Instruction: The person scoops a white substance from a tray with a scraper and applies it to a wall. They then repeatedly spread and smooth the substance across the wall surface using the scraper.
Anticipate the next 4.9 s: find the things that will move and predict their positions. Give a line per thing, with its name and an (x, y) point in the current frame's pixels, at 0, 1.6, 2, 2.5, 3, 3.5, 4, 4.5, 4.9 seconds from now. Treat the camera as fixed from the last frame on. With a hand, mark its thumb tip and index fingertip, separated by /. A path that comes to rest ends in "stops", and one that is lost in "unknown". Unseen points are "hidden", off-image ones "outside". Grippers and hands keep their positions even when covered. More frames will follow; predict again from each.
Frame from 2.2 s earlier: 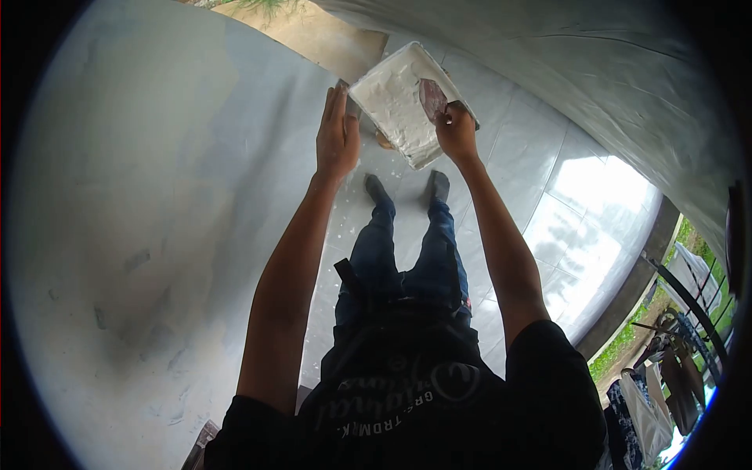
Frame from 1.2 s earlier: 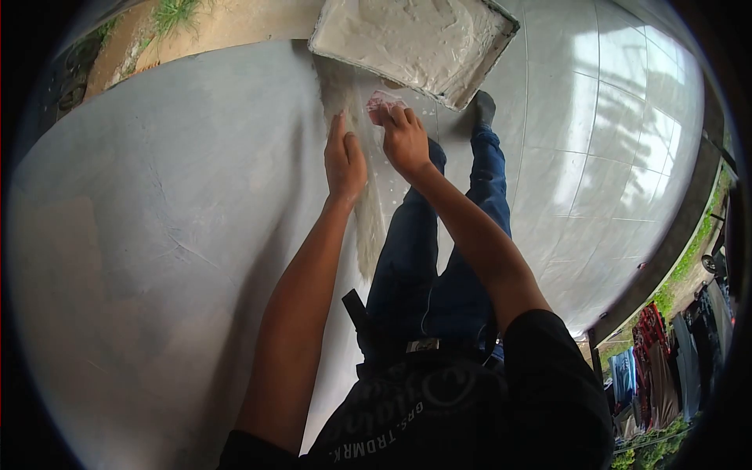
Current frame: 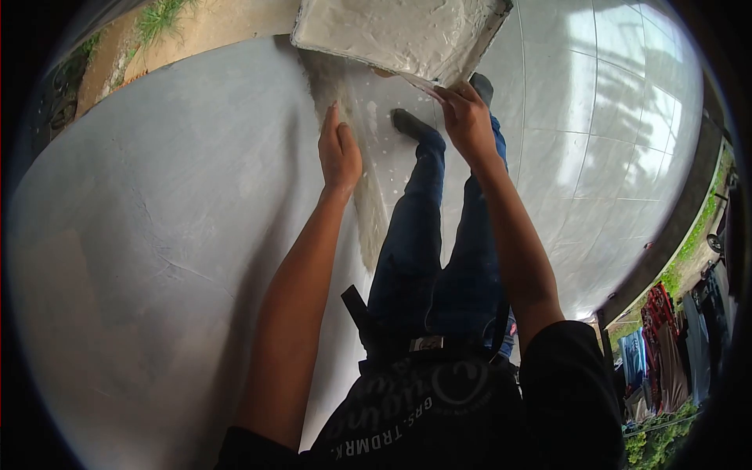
red plastic scraper: (428, 88) (405, 62) (403, 69) (442, 65) (418, 62) (401, 58) (407, 46) (450, 20) (566, 20)
right hand: (443, 101)/(437, 90) (419, 65)/(423, 64) (431, 81)/(413, 66) (457, 74)/(459, 71) (435, 65)/(434, 59) (420, 57)/(414, 47) (423, 44)/(415, 42) (479, 27)/(458, 20) (605, 59)/(571, 8)

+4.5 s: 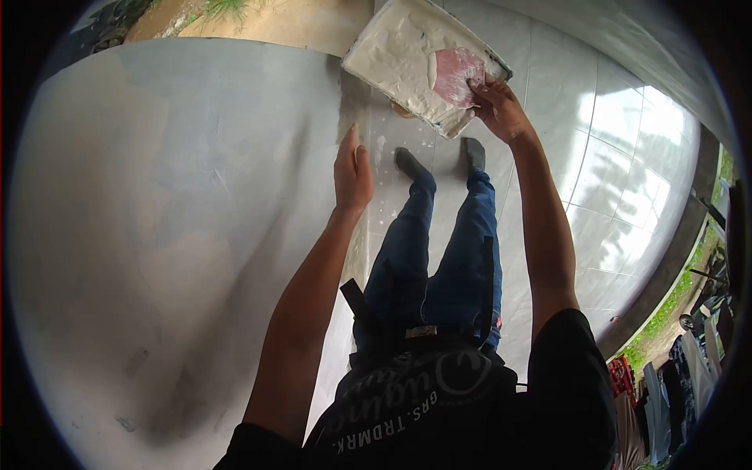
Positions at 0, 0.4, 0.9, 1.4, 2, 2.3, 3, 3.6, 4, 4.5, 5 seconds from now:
red plastic scraper: (457, 76) (502, 76) (528, 138) hidden hidden hidden hidden hidden hidden hidden hidden
left hand: (359, 147)/(353, 125) (387, 144)/(364, 107) (242, 377)/(146, 318) unknown
right hand: (476, 85)/(463, 78) (525, 97)/(509, 69) (572, 180)/(539, 143) unknown

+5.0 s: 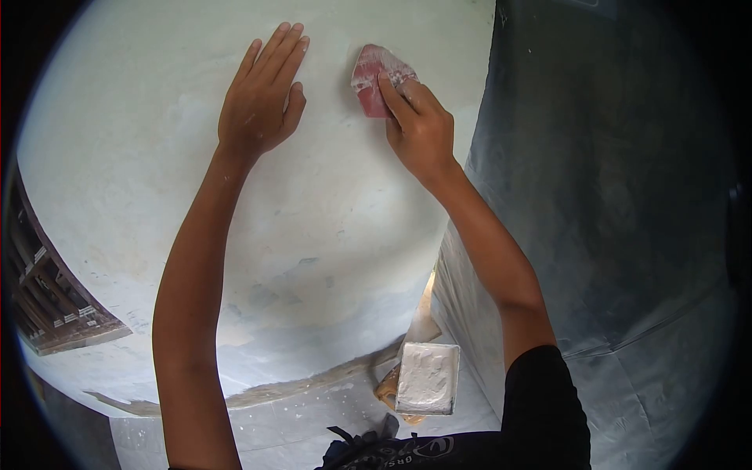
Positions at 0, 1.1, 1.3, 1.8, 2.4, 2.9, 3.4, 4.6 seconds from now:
red plastic scraper: (381, 80) (372, 94) (357, 96) (363, 95) (362, 113) (374, 85) (377, 70) (353, 107)
right hand: (393, 113)/(381, 79) (387, 126)/(371, 92) (375, 126)/(356, 96) (380, 125)/(362, 94) (377, 143)/(358, 115) (391, 117)/(374, 83) (394, 102)/(379, 68) (369, 134)/(349, 104)

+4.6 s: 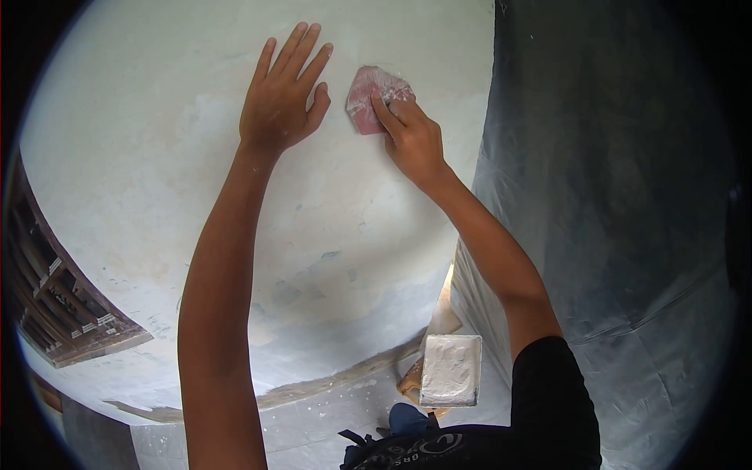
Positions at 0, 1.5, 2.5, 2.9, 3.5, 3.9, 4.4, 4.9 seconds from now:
red plastic scraper: (376, 99) (371, 76) (383, 97) (381, 67) (371, 81) (380, 96) (379, 136) (373, 153)
right hand: (392, 125)/(373, 96) (387, 110)/(371, 77) (394, 128)/(380, 96) (398, 97)/(382, 63) (389, 106)/(370, 81) (393, 127)/(380, 89) (393, 166)/(377, 130) (388, 179)/(372, 146)

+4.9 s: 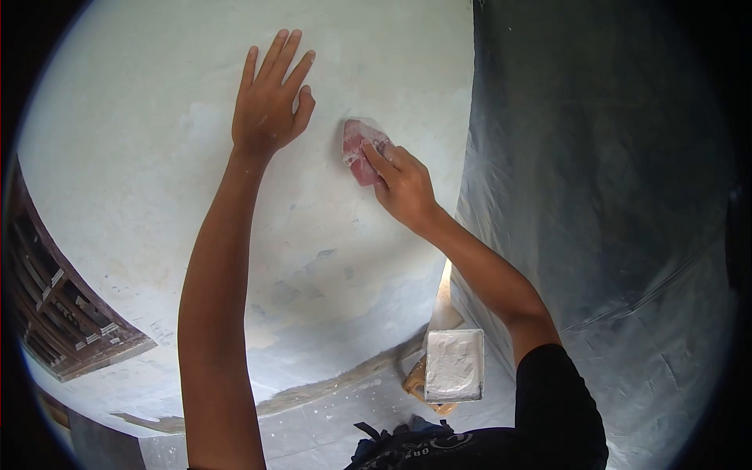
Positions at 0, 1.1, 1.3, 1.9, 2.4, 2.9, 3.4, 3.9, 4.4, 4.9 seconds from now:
red plastic scraper: (365, 150) (362, 136) (355, 75) (363, 88) (361, 82) (363, 76) (373, 77) (382, 83) (435, 179) (499, 224)
right hand: (381, 175)/(364, 144) (379, 164)/(358, 133) (376, 101)/(357, 67) (381, 115)/(363, 84) (381, 107)/(361, 75) (385, 101)/(365, 70) (390, 108)/(374, 72) (396, 111)/(383, 76) (436, 202)/(434, 174) (496, 240)/(490, 233)

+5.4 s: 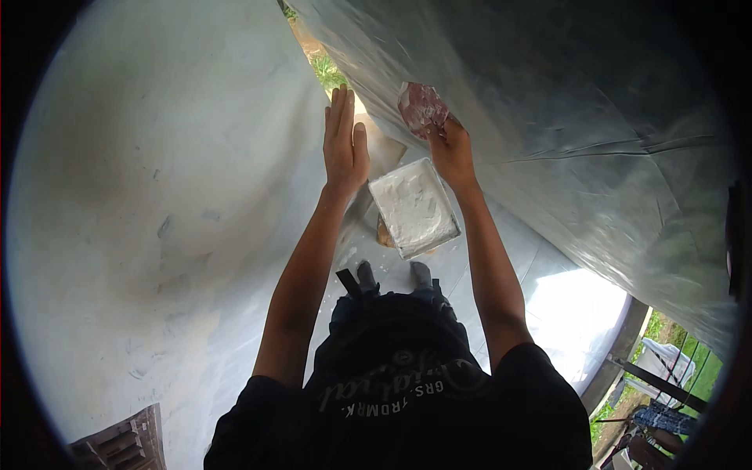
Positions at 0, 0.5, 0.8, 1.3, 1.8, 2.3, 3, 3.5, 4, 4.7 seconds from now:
red plastic scraper: (422, 109) (420, 200) (407, 227) (387, 230) (384, 234) (395, 240) (373, 261) (399, 241) (392, 230) (410, 236)
left hand: (357, 123)/(350, 90) (385, 193)/(387, 173) (382, 204)/(384, 190) (367, 223)/(369, 213) (369, 224)/(370, 214) (367, 216)/(367, 207) (364, 224)/(366, 216) (363, 226)/(364, 218) unknown
right hand: (426, 125)/(426, 125) (419, 210)/(422, 215) (407, 233)/(408, 233) (384, 239)/(387, 232) (378, 242)/(384, 235) (394, 245)/(391, 243) (370, 266)/(367, 265) (408, 250)/(405, 245) (398, 237)/(399, 233) (414, 241)/(417, 242)

